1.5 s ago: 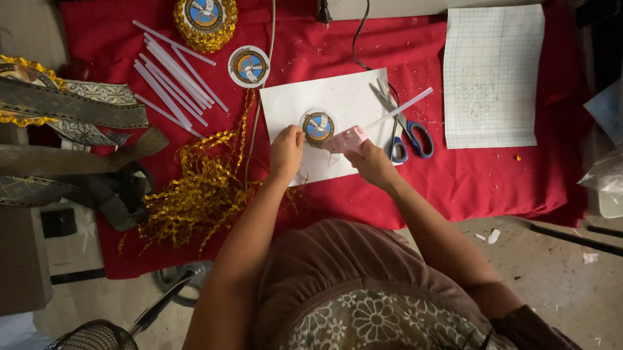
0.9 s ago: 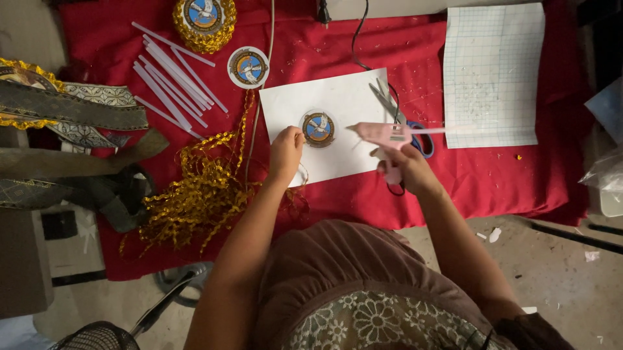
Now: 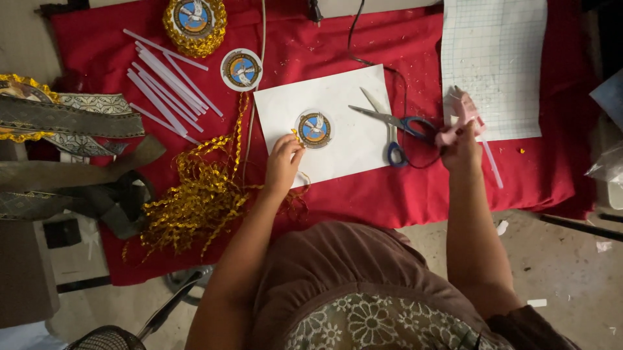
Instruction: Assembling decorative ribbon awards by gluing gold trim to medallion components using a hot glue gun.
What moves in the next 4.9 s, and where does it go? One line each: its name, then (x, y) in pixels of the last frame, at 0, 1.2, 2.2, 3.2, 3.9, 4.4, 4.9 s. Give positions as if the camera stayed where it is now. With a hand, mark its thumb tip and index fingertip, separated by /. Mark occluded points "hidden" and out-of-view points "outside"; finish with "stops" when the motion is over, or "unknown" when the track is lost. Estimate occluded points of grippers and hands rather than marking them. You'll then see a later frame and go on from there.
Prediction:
left hand: (304, 150)/(299, 148) (298, 151)/(305, 157) (295, 157)/(299, 144) (292, 157)/(301, 142) (293, 160)/(304, 144) stops
right hand: (476, 120)/(457, 117) (306, 155)/(308, 160) (313, 154)/(313, 161) (315, 152)/(316, 156) stops

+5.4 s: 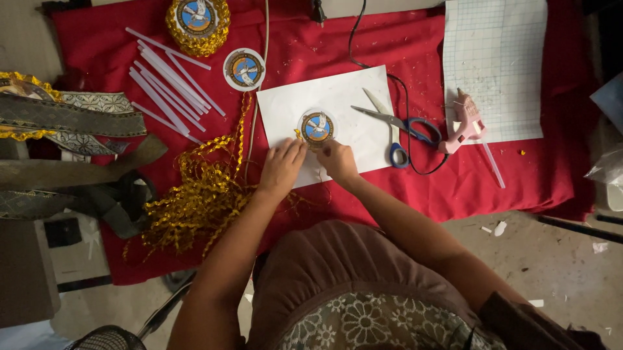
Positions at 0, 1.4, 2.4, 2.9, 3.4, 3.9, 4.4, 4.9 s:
pink hot glue gun: (467, 121) (467, 121) (470, 120) (485, 102) (471, 109) (405, 111) (401, 109) (396, 110)
gold trim strand: (311, 148) (315, 151) (319, 153) (320, 153) (309, 138) (325, 148) stops
left hand: (297, 160)/(304, 144) (298, 164)/(311, 147) (305, 161)/(307, 150) (305, 163)/(307, 155) (330, 161)/(331, 153) (391, 161)/(382, 147) (387, 160)/(380, 148) (383, 161)/(378, 151)
right hand: (318, 152)/(322, 153) (373, 144)/(370, 141) (449, 130)/(463, 139) (470, 122)/(484, 115) (454, 127)/(455, 115) (420, 140)/(408, 136) (438, 134)/(438, 135) (456, 134)/(462, 129)

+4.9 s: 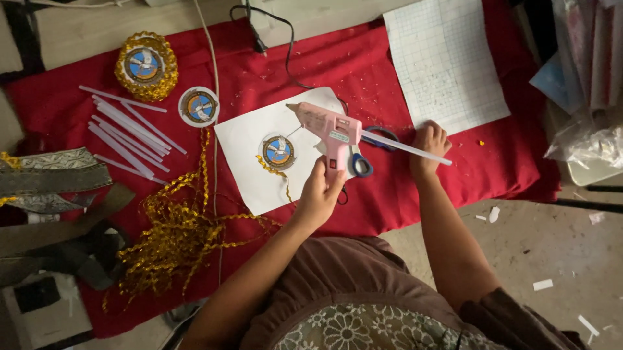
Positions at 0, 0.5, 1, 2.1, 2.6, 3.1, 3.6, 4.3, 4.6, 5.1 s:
pink hot glue gun: (331, 127) (341, 109) (317, 104) (320, 117) (375, 123) (355, 120) (347, 120) (348, 122) (349, 126) (321, 150)
gold trim strand: (282, 175) (282, 175) (282, 175) (282, 175) (282, 175) (282, 175) (282, 175) (282, 175) (282, 175) (262, 163)
left hand: (344, 173)/(339, 163) (336, 159)/(343, 161) (313, 153)/(328, 144) (323, 167)/(318, 156) (366, 173)/(357, 148) (362, 167)/(350, 150) (362, 165)/(352, 150) (357, 167)/(348, 148) (325, 175)/(326, 164) (288, 180)/(290, 171)
right hand: (420, 132)/(425, 126) (378, 129)/(399, 97) (373, 87)/(373, 82) unknown

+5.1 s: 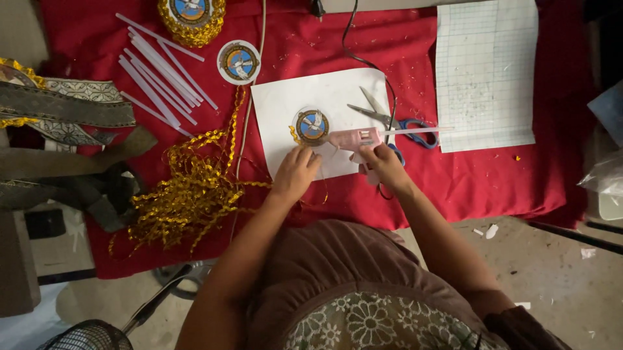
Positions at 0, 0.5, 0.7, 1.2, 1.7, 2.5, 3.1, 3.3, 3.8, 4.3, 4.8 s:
pink hot glue gun: (358, 141) (357, 141) (355, 142) (349, 141) (340, 140) (339, 139) (339, 139) (341, 139) (344, 139) (348, 138) (354, 137)
left hand: (313, 164)/(316, 155) (308, 160)/(311, 156) (309, 151)/(302, 161) (304, 144)/(301, 143) stops
right hand: (362, 147)/(357, 157) (362, 146)/(358, 158) (361, 147)/(357, 157) (353, 149)/(352, 153) (342, 149)/(349, 148) (340, 148)/(348, 150) (342, 148)/(350, 151) (343, 147)/(350, 151) (345, 148)/(353, 155) (351, 146)/(357, 156) (357, 145)/(361, 150)

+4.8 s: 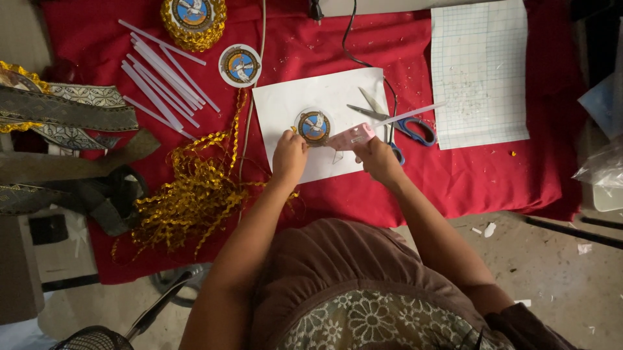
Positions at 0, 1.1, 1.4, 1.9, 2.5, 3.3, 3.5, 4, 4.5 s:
pink hot glue gun: (352, 137) (353, 138) (352, 138) (351, 139) (350, 139) (349, 138) (348, 139) (419, 123) (460, 125)
gold trim strand: (297, 135) (297, 135) (297, 136) (297, 136) (297, 136) (297, 136) (297, 136) (297, 136) (302, 150)
left hand: (304, 145)/(301, 144) (306, 145)/(302, 144) (304, 146)/(302, 145) (304, 147)/(301, 146) (305, 148)/(301, 146) (306, 148)/(301, 146) (305, 148)/(302, 145) (304, 146)/(301, 148) (307, 160)/(301, 156)
right hand: (356, 145)/(360, 151) (357, 144)/(361, 152) (354, 145)/(359, 153) (353, 145)/(359, 153) (353, 147)/(359, 154) (350, 149)/(366, 145) (352, 152)/(360, 147) (431, 126)/(418, 123) (466, 132)/(458, 134)

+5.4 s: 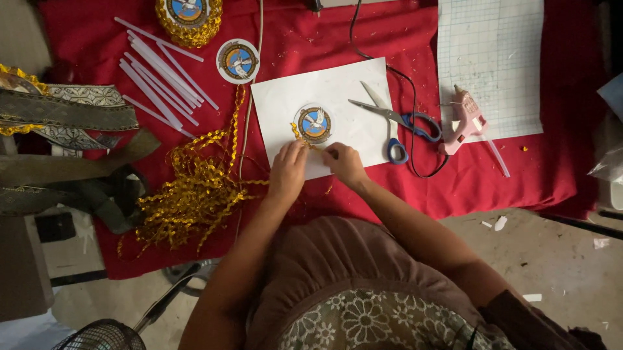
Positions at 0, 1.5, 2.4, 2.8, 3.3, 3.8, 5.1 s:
gold trim strand: (311, 147) (317, 143) (321, 141) (320, 142) (319, 142) (318, 142) (325, 142)
left hand: (301, 157)/(303, 146) (306, 157)/(309, 144) (309, 156)/(316, 141) (310, 156)/(315, 141) (311, 158)/(319, 141) (307, 160)/(317, 141) (299, 155)/(295, 144)
right hand: (324, 156)/(325, 155) (324, 140)/(330, 140) (330, 140)/(335, 137) (328, 136)/(334, 135) (326, 137)/(334, 136) (325, 136)/(333, 135) (340, 132)/(344, 133)

